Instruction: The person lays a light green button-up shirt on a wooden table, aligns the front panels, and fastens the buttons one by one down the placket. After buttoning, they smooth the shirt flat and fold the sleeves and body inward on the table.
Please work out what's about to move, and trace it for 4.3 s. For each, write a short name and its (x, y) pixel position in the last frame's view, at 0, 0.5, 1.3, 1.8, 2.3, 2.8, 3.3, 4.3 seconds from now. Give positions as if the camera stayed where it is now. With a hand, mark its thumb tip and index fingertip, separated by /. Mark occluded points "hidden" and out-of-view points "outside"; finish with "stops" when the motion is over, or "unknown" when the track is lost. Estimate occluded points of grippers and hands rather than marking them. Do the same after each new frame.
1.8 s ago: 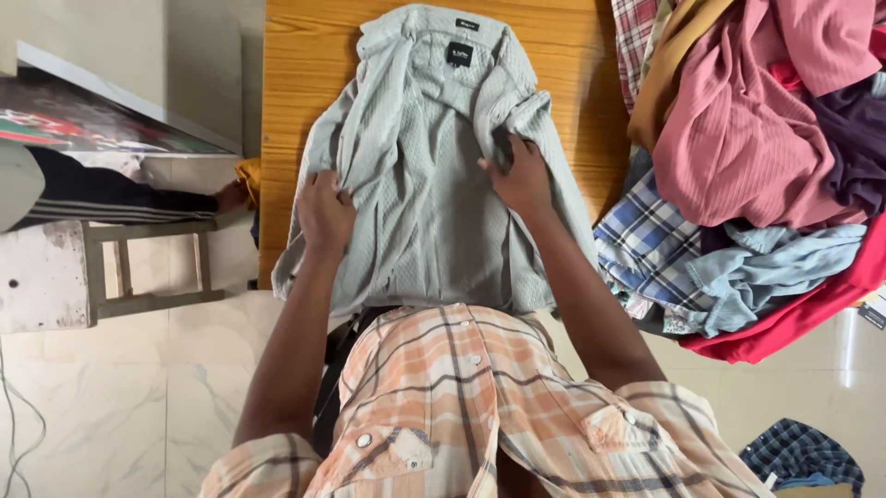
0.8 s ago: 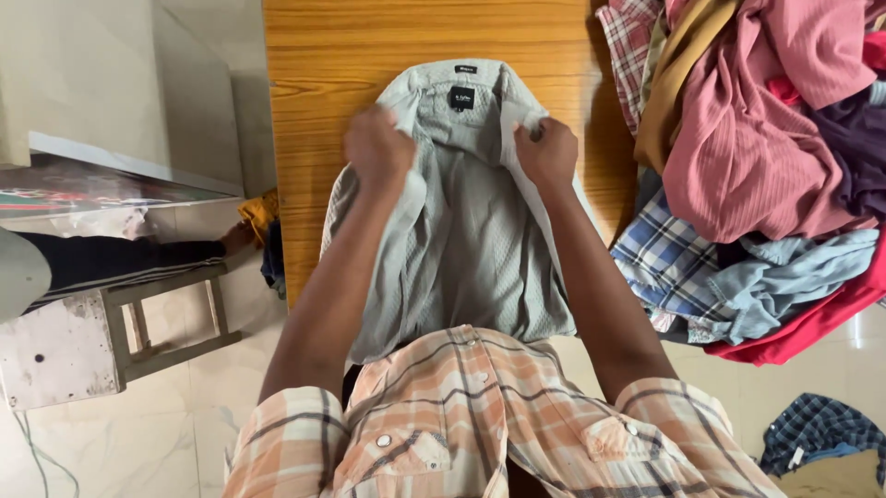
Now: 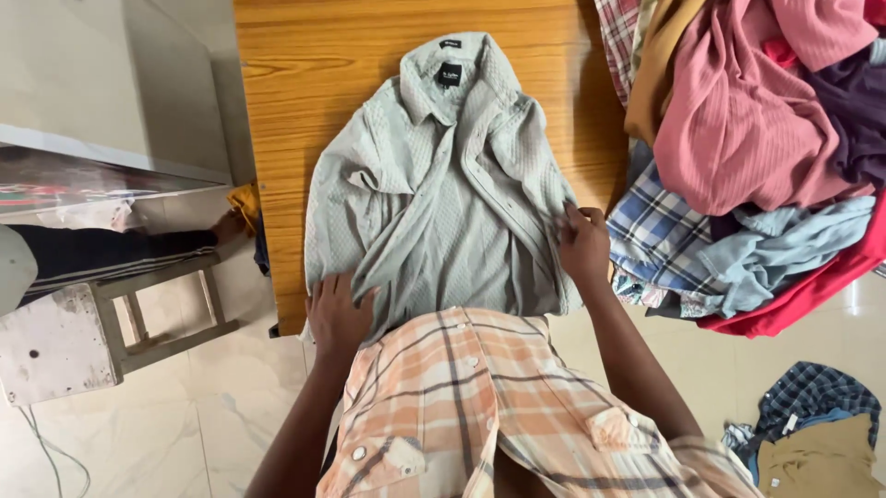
left hand: (374, 290)/(351, 275) (365, 295)/(348, 290) (363, 305)/(346, 305) (383, 323)/(381, 319) (367, 270)/(345, 236) (349, 212)/(335, 208) (417, 165)/(394, 132) (510, 203)/(480, 164)
right hand: (557, 221)/(569, 202) (569, 230)/(573, 218) (526, 250)/(537, 240) (523, 244)/(537, 224) (525, 232)/(539, 225) (531, 203)/(539, 198) (512, 248)/(522, 237) (547, 317)/(551, 299)

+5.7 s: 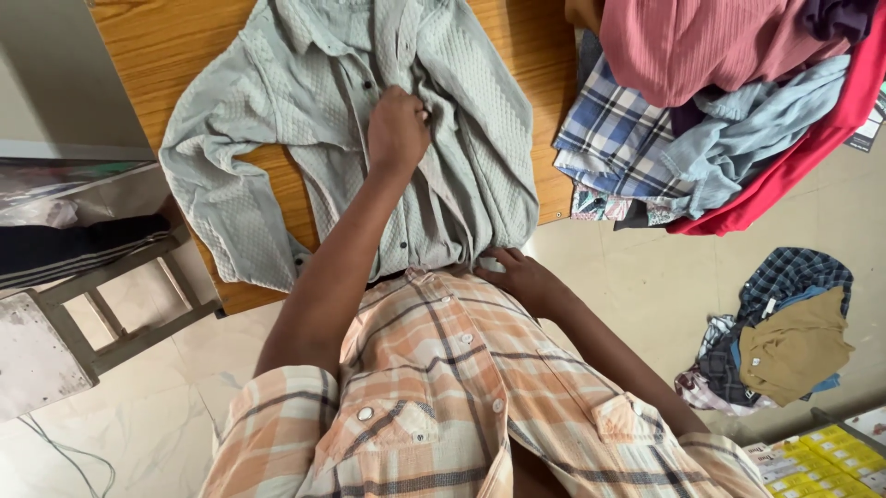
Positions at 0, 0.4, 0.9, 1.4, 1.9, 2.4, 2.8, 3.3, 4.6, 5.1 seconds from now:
light green button-up shirt: (377, 138) (375, 142) (378, 154) (381, 160) (379, 135) (356, 98) (353, 94) (364, 111) (355, 90) (363, 105)
left hand: (423, 119)/(417, 111) (424, 131)/(408, 125) (365, 140)/(363, 143) (331, 78)/(314, 46) (341, 14)/outside outside outside outside outside (355, 4)/outside
right hand: (500, 287)/(475, 269) (491, 284)/(472, 254) (480, 278)/(465, 257) (427, 70)/(438, 47) outside outside outside outside outside (377, 15)/outside

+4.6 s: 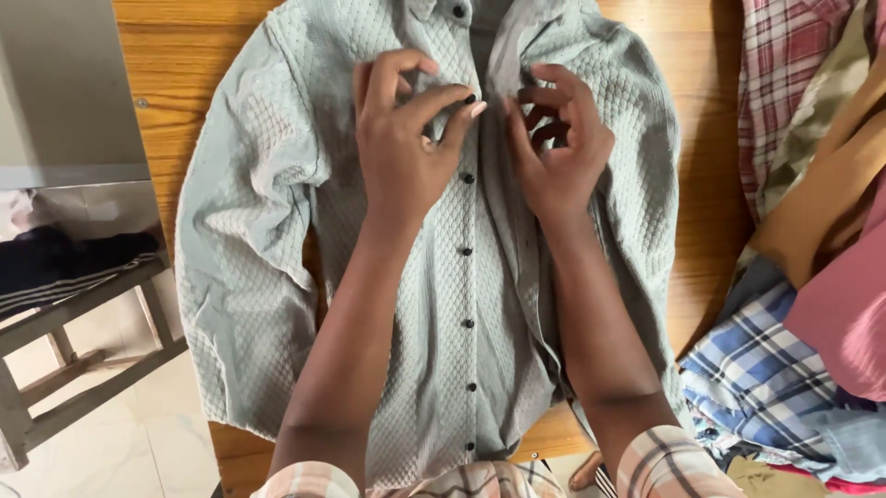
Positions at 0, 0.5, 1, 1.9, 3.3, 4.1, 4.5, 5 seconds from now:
left hand: (478, 108)/(465, 92) (484, 113)/(480, 97) (480, 105)/(475, 92) (487, 113)/(491, 97) (476, 121)/(498, 93) (476, 121)/(484, 104) (485, 131)/(489, 117) (483, 128)/(485, 110)
right hand: (512, 99)/(540, 67) (503, 117)/(530, 70) (507, 116)/(549, 86) (505, 117)/(545, 66) (497, 128)/(531, 115) (505, 135)/(506, 110) (520, 140)/(514, 114) (506, 135)/(510, 114)

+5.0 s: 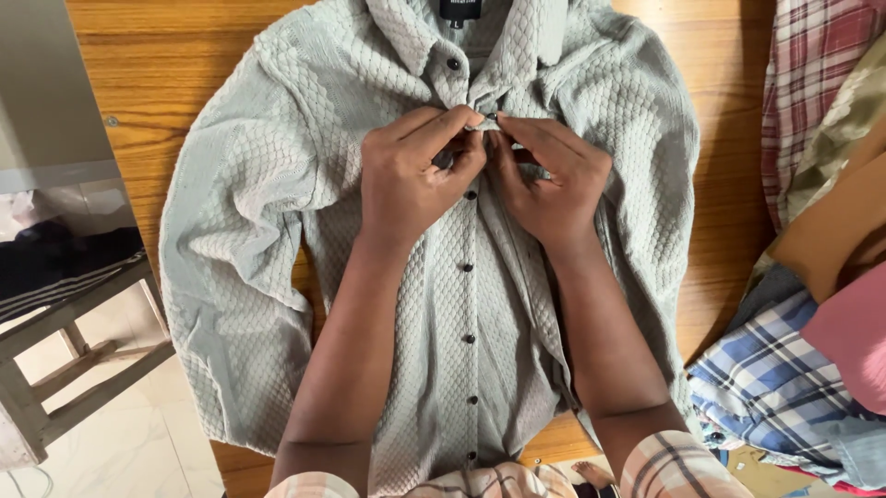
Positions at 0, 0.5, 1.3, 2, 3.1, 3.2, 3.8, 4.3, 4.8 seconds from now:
light green button-up shirt: (457, 253) (459, 254) (461, 253) (461, 255) (450, 229) (449, 200) (424, 129) (427, 129) (431, 132)
left hand: (474, 131)/(476, 113) (476, 131)/(477, 112) (475, 130)/(480, 116) (484, 135)/(481, 111) (425, 53)/(441, 13) (418, 14)/outside (434, 40)/(420, 18) (432, 35)/(422, 26) (432, 42)/(430, 17)
right hand: (501, 136)/(504, 114) (500, 138)/(505, 115) (501, 137)/(499, 116) (503, 131)/(498, 123) (478, 111)/(469, 57) (474, 84)/(469, 26) (468, 38)/(484, 13) (470, 41)/(479, 26) (480, 40)/(483, 35)

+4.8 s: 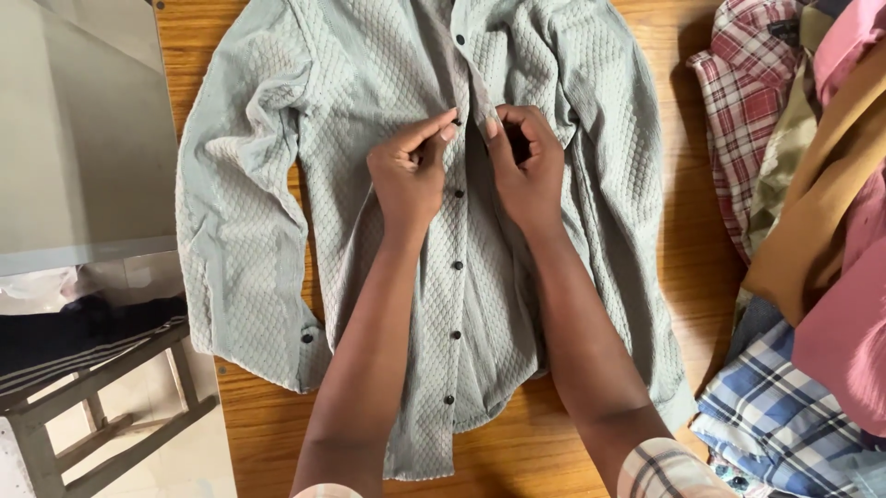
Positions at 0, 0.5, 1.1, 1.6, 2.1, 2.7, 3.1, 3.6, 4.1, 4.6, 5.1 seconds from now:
light green button-up shirt: (453, 194) (461, 194) (461, 199) (457, 205) (456, 204) (456, 210) (458, 209) (462, 208) (466, 210) (471, 211) (463, 211)
left hand: (453, 127)/(451, 109) (469, 135)/(468, 121) (471, 138)/(467, 122) (465, 144)/(473, 119) (461, 162)/(476, 116) (469, 163)/(474, 130) (475, 158)/(476, 139) (465, 156)/(466, 136) (477, 159)/(473, 143) stops
right hand: (490, 124)/(493, 121) (491, 133)/(497, 126) (494, 138)/(500, 127) (485, 146)/(500, 130) (496, 137)/(503, 131) (492, 157)/(494, 133) (502, 154)/(505, 142) (498, 154)/(490, 157) (485, 162)/(484, 149) (493, 156)/(490, 147) (488, 155)/(485, 154)

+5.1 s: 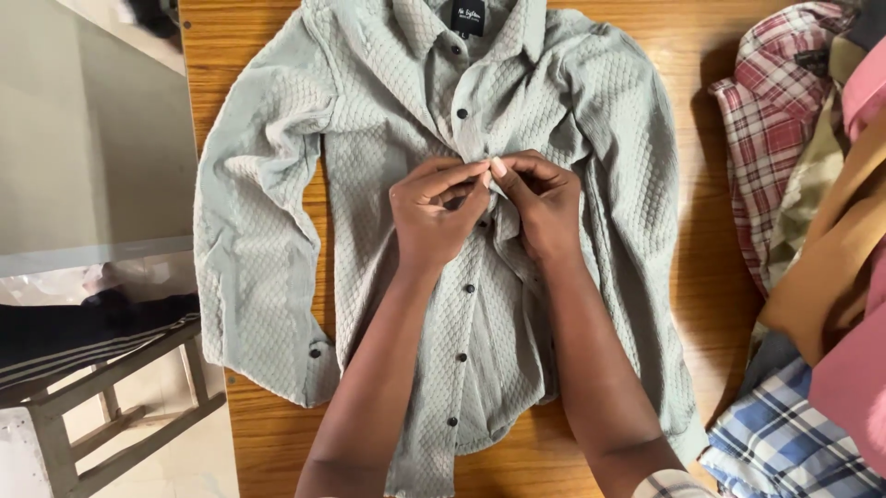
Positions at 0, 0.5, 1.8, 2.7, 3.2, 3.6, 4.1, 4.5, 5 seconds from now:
light green button-up shirt: (468, 225) (470, 225) (493, 212) (500, 176) (499, 187) (496, 193) (494, 189) (502, 190) (511, 192)
left hand: (485, 179)/(484, 161) (482, 185)/(478, 166) (508, 116)/(505, 109) (485, 172)/(469, 170) (492, 173)/(488, 158) (493, 173)/(481, 168) (483, 170)/(478, 169) (509, 175)/(507, 157) (519, 177)/(518, 162)
right hand: (494, 169)/(491, 168) (490, 171)/(489, 169) (514, 199)/(523, 178) (540, 171)/(545, 154) (528, 175)/(539, 160) (532, 171)/(538, 162) (533, 173)/(544, 168) stops

